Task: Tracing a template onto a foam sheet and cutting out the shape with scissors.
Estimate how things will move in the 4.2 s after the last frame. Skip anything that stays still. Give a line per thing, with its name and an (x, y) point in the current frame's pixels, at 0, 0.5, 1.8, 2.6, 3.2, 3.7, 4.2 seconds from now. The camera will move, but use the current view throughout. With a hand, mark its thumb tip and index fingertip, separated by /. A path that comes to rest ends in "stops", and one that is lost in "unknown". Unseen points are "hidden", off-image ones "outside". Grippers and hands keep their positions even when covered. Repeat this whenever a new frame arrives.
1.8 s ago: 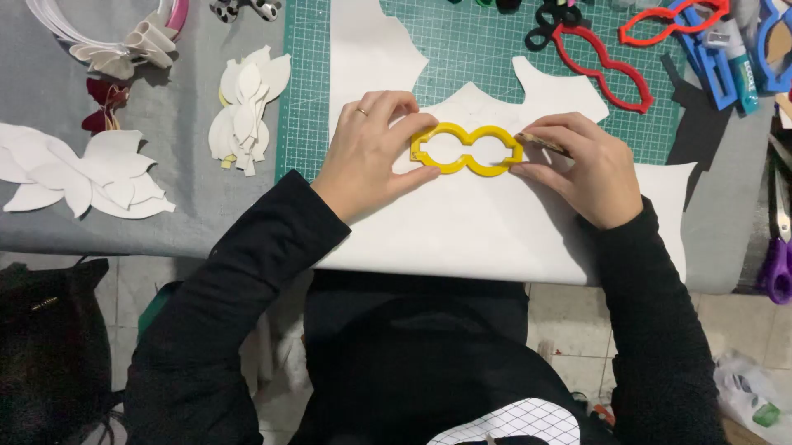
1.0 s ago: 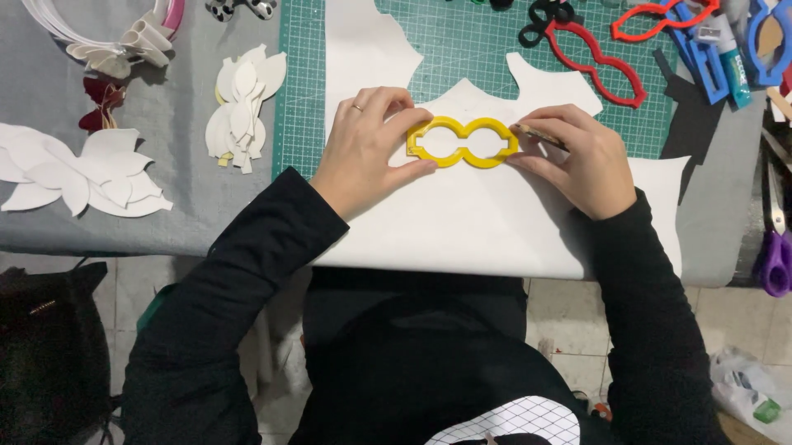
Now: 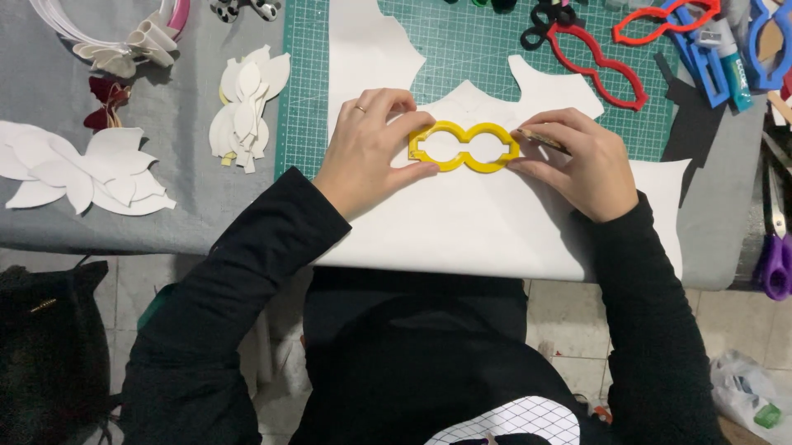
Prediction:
yellow plastic bow template: (464, 147) (464, 146) (460, 149) (464, 153) (464, 151) (450, 150) (446, 151)
brown pencil: (546, 142) (545, 136) (515, 140) (527, 130) (536, 123) (494, 143) (490, 145)
left hand: (436, 177)/(425, 127) (440, 171)/(441, 127) stops
right hand: (512, 168)/(523, 133) (517, 155)/(524, 123) (466, 143)/(494, 129) outside (479, 131)/(511, 115) (450, 145)/(471, 135) (443, 147)/(464, 138)

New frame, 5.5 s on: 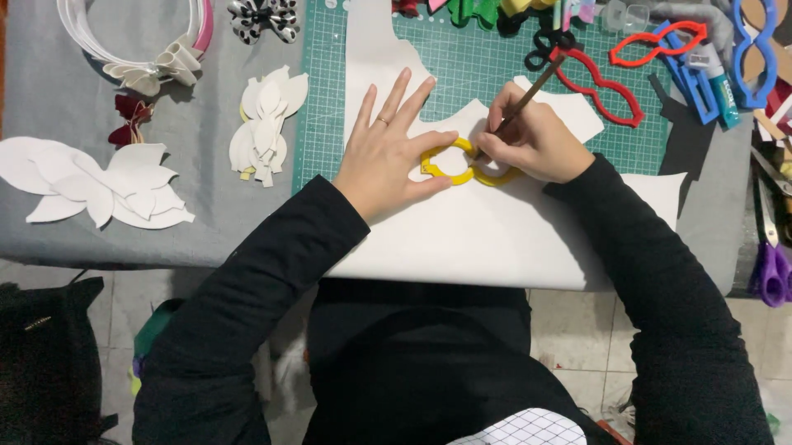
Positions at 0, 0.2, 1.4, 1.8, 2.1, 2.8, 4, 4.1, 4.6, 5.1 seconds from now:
brown pencil: (520, 105) (525, 107) (519, 159) (532, 169) (544, 151) (563, 152) (548, 150) (547, 150) (556, 135) (563, 110)
right hand: (481, 143)/(499, 128) (488, 140)/(506, 127) (474, 161)/(493, 146) (484, 164)/(505, 154) (495, 152)/(517, 146) (517, 147)/(543, 142) (503, 153)/(522, 148) (501, 154)/(520, 147) (514, 152)/(532, 145) (523, 140)/(540, 131)

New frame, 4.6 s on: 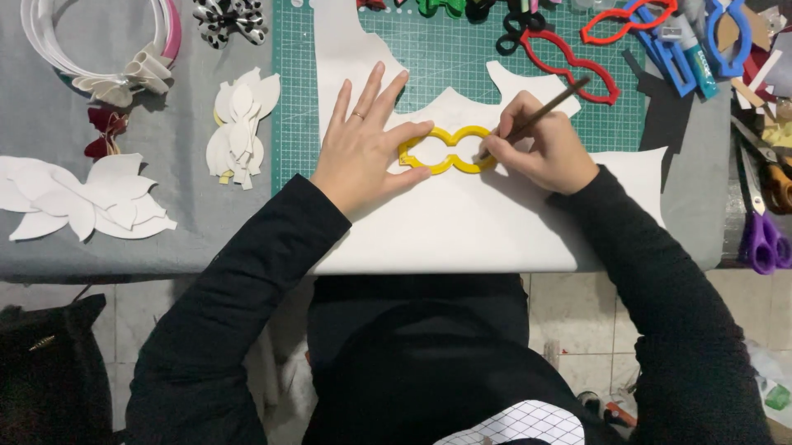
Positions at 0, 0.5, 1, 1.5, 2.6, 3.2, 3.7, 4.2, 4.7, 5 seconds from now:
yellow plastic bow template: (450, 150) (453, 151) (458, 153) (619, 23) (695, 23) stops
dark red plastic bow template: (570, 67) (570, 67) (570, 67) (570, 67) (586, 69) (571, 60) (566, 103) (565, 104) (577, 106) (581, 100)
brown pencil: (532, 120) (537, 94) (531, 148) (678, 81) (622, 121) (634, 100) (621, 135) (624, 131) (624, 136) (631, 128)
left hand: (428, 175)/(425, 133) (425, 178)/(424, 136) (424, 176)/(432, 126) (448, 261)/(446, 241) (450, 277)/(447, 240) (449, 269)/(446, 240) (451, 270)/(451, 240) (455, 230)/(456, 191) (469, 230)/(477, 184) (441, 302)/(450, 252)
right hand: (492, 141)/(510, 132) (501, 128)/(517, 117) (493, 175)/(494, 135) (647, 60)/(664, 35) (586, 115)/(617, 82) (597, 96)/(616, 85) (576, 139)/(590, 122) (570, 138)/(586, 120) (574, 143)/(587, 124) (583, 132)/(599, 116)

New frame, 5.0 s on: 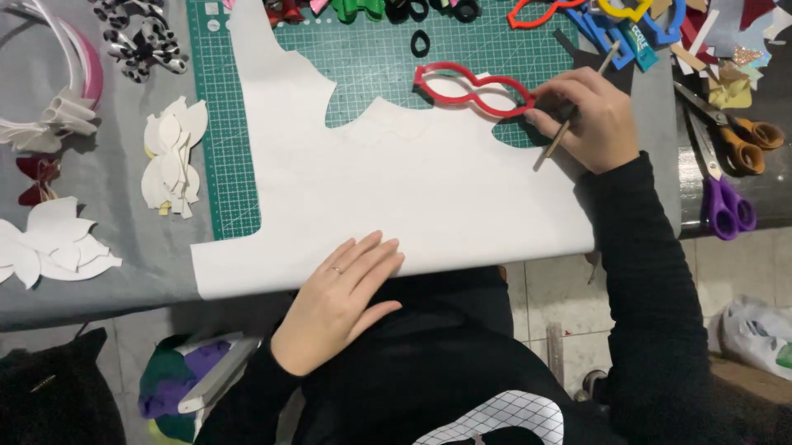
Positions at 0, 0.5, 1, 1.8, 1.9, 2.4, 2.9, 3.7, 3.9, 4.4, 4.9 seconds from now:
dark red plastic bow template: (474, 90) (383, 204) (324, 263) (324, 263) (324, 263) (324, 263) (324, 263) (255, 170) (249, 163) (225, 141) (221, 129)
brown pencil: (578, 104) (548, 153) (589, 190) (576, 154) (577, 153) (616, 130) (615, 65) (466, 108) (466, 103) (467, 99) (468, 92)
large white foam sheet: (398, 195) (398, 195) (398, 195) (398, 182) (399, 181) (404, 153) (414, 132) (438, 158) stops
left hand: (394, 307)/(395, 256) (337, 287)/(326, 245) (331, 278)/(313, 249) (270, 78)/(198, 20) (272, 67)/(201, 8) unknown
right hand: (530, 115)/(544, 95) (500, 174)/(502, 148) (533, 188)/(559, 157) (527, 179)/(546, 153) (527, 179)/(546, 153) (554, 142)/(580, 128) (560, 87)/(582, 68) (426, 129)/(432, 107) (424, 130)/(429, 107) (423, 122)/(426, 99) (422, 119)/(426, 95)

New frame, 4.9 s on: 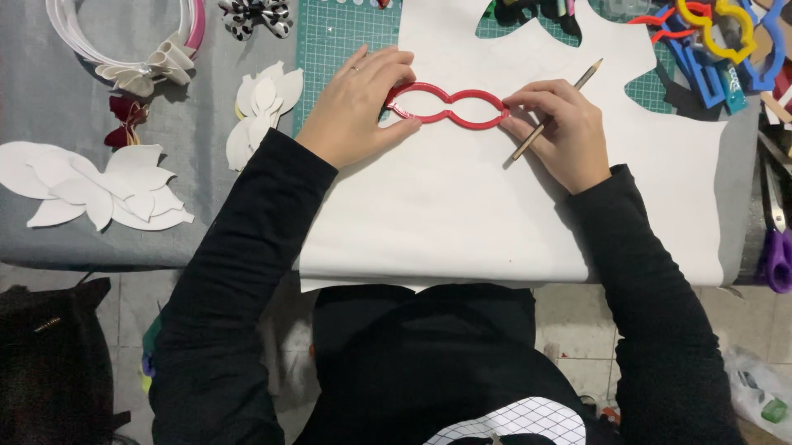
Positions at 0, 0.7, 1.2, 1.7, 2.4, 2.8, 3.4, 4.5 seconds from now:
dark red plastic bow template: (447, 106) (444, 103) (443, 100) (445, 105) (432, 130) (400, 131) (407, 129) (425, 131)
brown pencil: (554, 110) (557, 110) (557, 108) (558, 108) (513, 52) (463, 83) (458, 89) (511, 59)
left hand: (416, 127)/(405, 84) (414, 122)/(406, 88) (414, 122)/(406, 88) (418, 122)/(409, 93) (423, 130)/(413, 97) stops
right hand: (501, 127)/(511, 104) (502, 128)/(511, 105) (503, 128)/(511, 104) (501, 128)/(511, 104) (480, 68)/(492, 50) (424, 88)/(446, 78) (416, 96)/(439, 85) (471, 78)/(491, 69)

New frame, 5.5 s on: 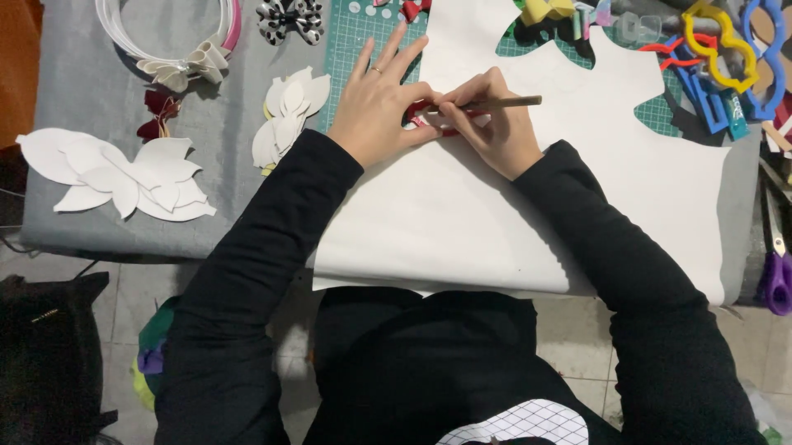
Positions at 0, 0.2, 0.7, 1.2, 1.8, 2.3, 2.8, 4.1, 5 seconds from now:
dark red plastic bow template: (463, 119) (463, 119) (466, 120) (465, 120) (465, 118) (464, 118) (464, 117) (566, 74) (544, 128)
brown pencil: (486, 105) (501, 108) (536, 109) (568, 97) (575, 101) (538, 108) (550, 93) (653, 124) (625, 145)
left hand: (437, 130)/(426, 108) (440, 132)/(429, 109) (438, 134)/(429, 106) (436, 133)/(427, 109) (437, 132)/(426, 107) (435, 131)/(426, 104) (436, 130)/(425, 105) (430, 162)/(428, 35) (505, 163)/(514, 93)
right hand: (448, 109)/(467, 99) (462, 104)/(484, 99) (494, 107)/(516, 103) (528, 95)/(549, 94) (533, 110)/(555, 104) (505, 106)/(522, 102) (512, 103)/(529, 100) (625, 103)/(640, 90) (589, 148)/(601, 129)

